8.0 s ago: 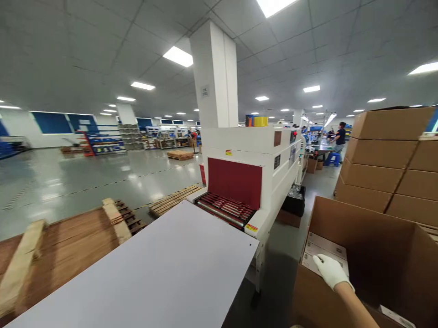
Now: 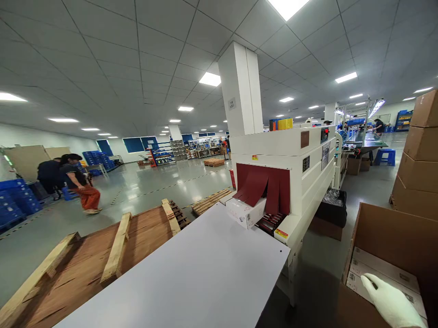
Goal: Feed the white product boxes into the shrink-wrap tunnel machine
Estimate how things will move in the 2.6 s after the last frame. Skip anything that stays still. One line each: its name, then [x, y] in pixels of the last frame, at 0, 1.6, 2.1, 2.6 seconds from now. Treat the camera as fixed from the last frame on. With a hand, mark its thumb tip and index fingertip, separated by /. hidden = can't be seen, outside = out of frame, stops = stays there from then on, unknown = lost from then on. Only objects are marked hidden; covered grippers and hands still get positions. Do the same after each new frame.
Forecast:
white shrink-wrapped product box: [245, 210] [205, 279] outside [201, 297]
right hand: [365, 284]/[359, 280] [227, 310]/[239, 289] outside [201, 279]/[213, 261]

